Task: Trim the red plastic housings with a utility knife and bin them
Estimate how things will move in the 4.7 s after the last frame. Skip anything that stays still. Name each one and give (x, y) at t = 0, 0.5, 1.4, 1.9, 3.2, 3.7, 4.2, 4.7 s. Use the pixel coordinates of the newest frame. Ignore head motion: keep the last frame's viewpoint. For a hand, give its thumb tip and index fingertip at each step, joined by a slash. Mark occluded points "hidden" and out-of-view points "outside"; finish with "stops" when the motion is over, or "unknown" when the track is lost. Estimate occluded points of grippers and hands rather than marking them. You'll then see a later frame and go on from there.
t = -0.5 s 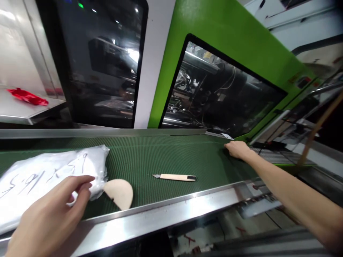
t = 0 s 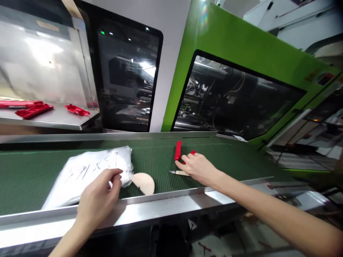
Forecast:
utility knife with cream handle: (181, 173) (181, 173) outside outside outside outside outside outside
red plastic housing: (192, 153) outside outside outside outside outside outside outside
red plastic housing: (178, 151) (164, 152) stops
left hand: (118, 177)/(120, 173) outside outside outside outside outside outside outside
right hand: (185, 165)/(177, 162) outside outside outside outside outside outside outside

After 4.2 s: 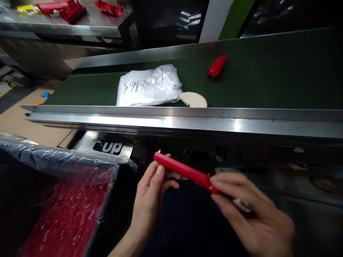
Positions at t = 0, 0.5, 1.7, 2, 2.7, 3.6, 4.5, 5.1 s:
utility knife with cream handle: (240, 204) (184, 171) (167, 181) (166, 192) (164, 227) (201, 182) (194, 169) (222, 187)
red plastic housing: (185, 171) (172, 196) (175, 201) (173, 193) (170, 172) (171, 200) (173, 208) (176, 210)
left hand: (165, 165)/(171, 159) (171, 179)/(171, 166) (165, 174)/(171, 165) (163, 168)/(172, 159) (157, 151)/(166, 143) (185, 193)/(176, 171) (179, 195)/(191, 178) (171, 192)/(190, 185)
right hand: (217, 200)/(212, 189) (209, 182)/(192, 166) (201, 185)/(183, 175) (203, 194)/(180, 185) (201, 220)/(177, 212) (211, 181)/(188, 170) (216, 177)/(199, 166) (214, 186)/(195, 179)

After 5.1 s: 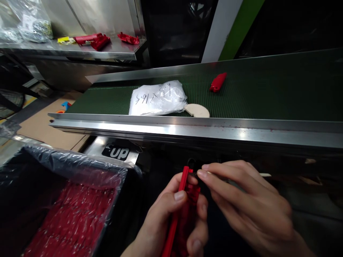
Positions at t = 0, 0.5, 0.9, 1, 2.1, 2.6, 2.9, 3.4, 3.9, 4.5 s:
utility knife with cream handle: (220, 174) (229, 175) (224, 155) (223, 172) hidden hidden hidden (203, 163) (191, 170) (191, 171)
red plastic housing: (182, 212) (184, 216) (184, 224) (186, 221) (248, 94) (217, 85) (241, 102) stops
red plastic housing: (218, 82) (218, 82) (218, 82) (218, 82) (218, 82) (220, 71) (222, 58) (189, 200) (180, 206) (182, 208)
left hand: (179, 189)/(195, 183) (179, 186)/(197, 185) (179, 186)/(198, 198) (183, 191)/(195, 191) (256, 98)/(252, 87) (220, 82)/(214, 80) (235, 78)/(231, 52) (183, 169)/(195, 170) (174, 174)/(185, 174) (175, 177)/(187, 177)
right hand: (217, 186)/(200, 177) (221, 185)/(201, 178) (231, 174)/(224, 159) (214, 174)/(207, 157) unknown

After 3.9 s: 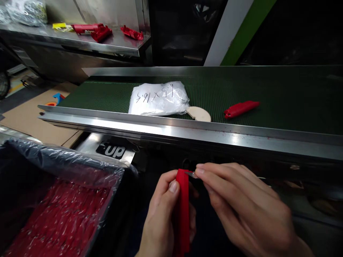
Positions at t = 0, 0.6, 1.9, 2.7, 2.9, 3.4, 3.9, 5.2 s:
utility knife with cream handle: (194, 175) (194, 176) (214, 210) (213, 181) (230, 179) (234, 179) (232, 186) (254, 186)
red plastic housing: (182, 211) (183, 213) (177, 193) (183, 203) (186, 209) (190, 210) (192, 216) (189, 239)
left hand: (176, 178)/(186, 178) (177, 181)/(188, 182) (173, 163)/(183, 162) (201, 184)/(188, 174) (207, 195)/(192, 182) (209, 197)/(201, 189) (196, 195)/(210, 190) (181, 202)/(216, 225)
right hand: (217, 186)/(197, 176) (218, 190)/(199, 178) (214, 220)/(190, 209) (231, 194)/(212, 180) (230, 190)/(210, 176) (230, 183)/(216, 171) (236, 200)/(216, 186) (245, 201)/(220, 199)

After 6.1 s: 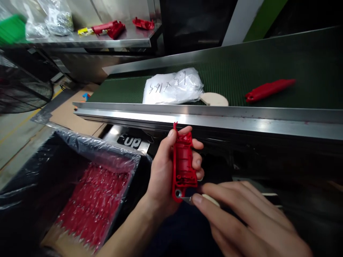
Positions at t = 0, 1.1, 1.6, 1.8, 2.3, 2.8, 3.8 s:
utility knife with cream handle: (212, 200) (300, 104) (314, 102) stops
red plastic housing: (183, 163) (151, 160) (136, 150) (142, 149) (150, 148) (165, 148) (221, 164)
small clear plastic bag: hidden hidden hidden hidden (173, 105) (189, 145) (194, 154)
left hand: (174, 132)/(194, 129) (148, 135)/(155, 129) (134, 143)/(157, 155) unknown
right hand: (217, 212)/(195, 201) (285, 88)/(273, 90) (185, 95)/(185, 98) (187, 91)/(189, 94) (178, 110)/(175, 111) (200, 136)/(197, 139) (252, 194)/(248, 185)

